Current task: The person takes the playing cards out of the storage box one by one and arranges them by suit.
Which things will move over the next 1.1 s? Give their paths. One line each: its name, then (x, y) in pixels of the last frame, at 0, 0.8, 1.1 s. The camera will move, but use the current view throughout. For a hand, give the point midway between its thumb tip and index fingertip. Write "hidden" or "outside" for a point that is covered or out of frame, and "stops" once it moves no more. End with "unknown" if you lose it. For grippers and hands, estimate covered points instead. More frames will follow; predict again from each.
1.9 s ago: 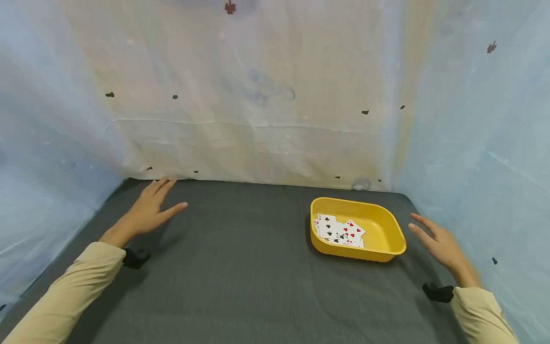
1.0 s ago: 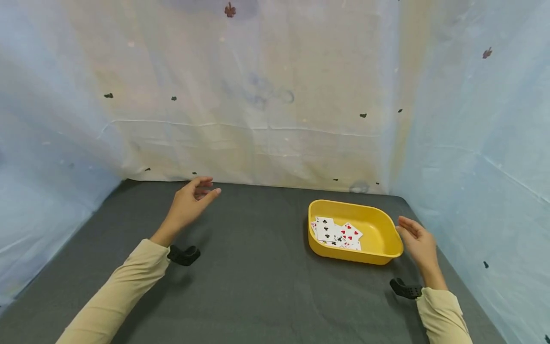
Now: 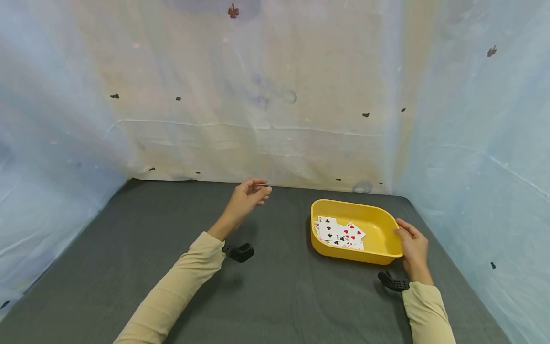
left hand: (265, 186) (309, 199) (322, 203)

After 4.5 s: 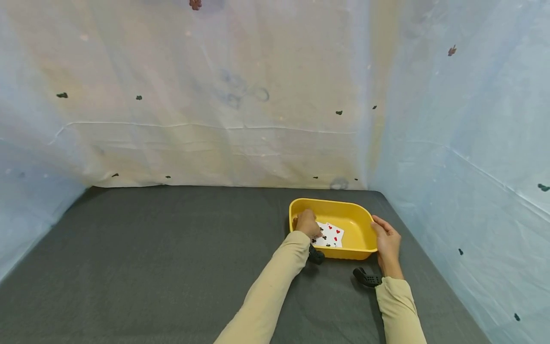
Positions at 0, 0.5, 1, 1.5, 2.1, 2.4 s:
three of clubs card: (323, 234) (326, 236) (331, 237) (334, 238) (331, 232) (330, 226)
left hand: (317, 229) (320, 231) (325, 228) (328, 233) (326, 220) (322, 215)

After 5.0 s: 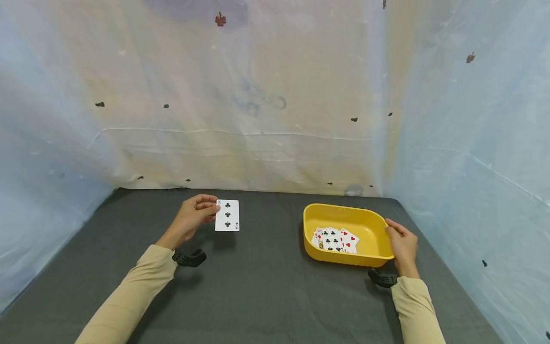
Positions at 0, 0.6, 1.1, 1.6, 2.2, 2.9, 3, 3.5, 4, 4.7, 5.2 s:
three of clubs card: (228, 215) (204, 225) (198, 233) stops
left hand: (215, 204) (191, 216) (186, 225) (185, 228) (185, 222) (219, 207) (226, 205) (258, 202) (285, 202) (309, 202) (325, 209)

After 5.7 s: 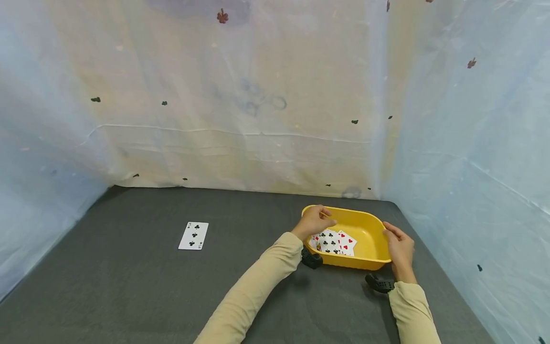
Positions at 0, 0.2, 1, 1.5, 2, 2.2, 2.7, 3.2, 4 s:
six of clubs card: (330, 244) (330, 244) (331, 244) (332, 244) (335, 244) (337, 244) (340, 244) (339, 239) (341, 225)
left hand: (330, 220) (333, 222) (328, 234) (327, 242) (329, 241) (330, 239) (334, 241) (335, 231) (333, 214)

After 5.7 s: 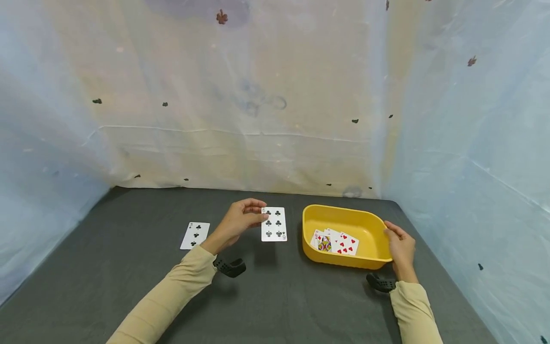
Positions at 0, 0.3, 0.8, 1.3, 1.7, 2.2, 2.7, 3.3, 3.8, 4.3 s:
six of clubs card: (273, 224) (250, 226) (212, 249) (188, 269) (184, 274) stops
left hand: (264, 212) (240, 216) (203, 236) (183, 254) (177, 262) (176, 261) (187, 244) (225, 228) (257, 219) (294, 209)

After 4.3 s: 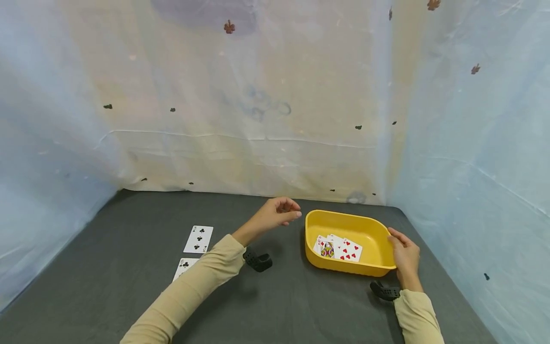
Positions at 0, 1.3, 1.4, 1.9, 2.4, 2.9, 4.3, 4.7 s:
red queen card: (327, 248) (327, 248) (327, 248) (327, 248) (334, 250) (336, 249) (340, 239) (341, 238)
left hand: (297, 214) (340, 235) (339, 236) (334, 241) (333, 248) (331, 247) (334, 229) (333, 226)

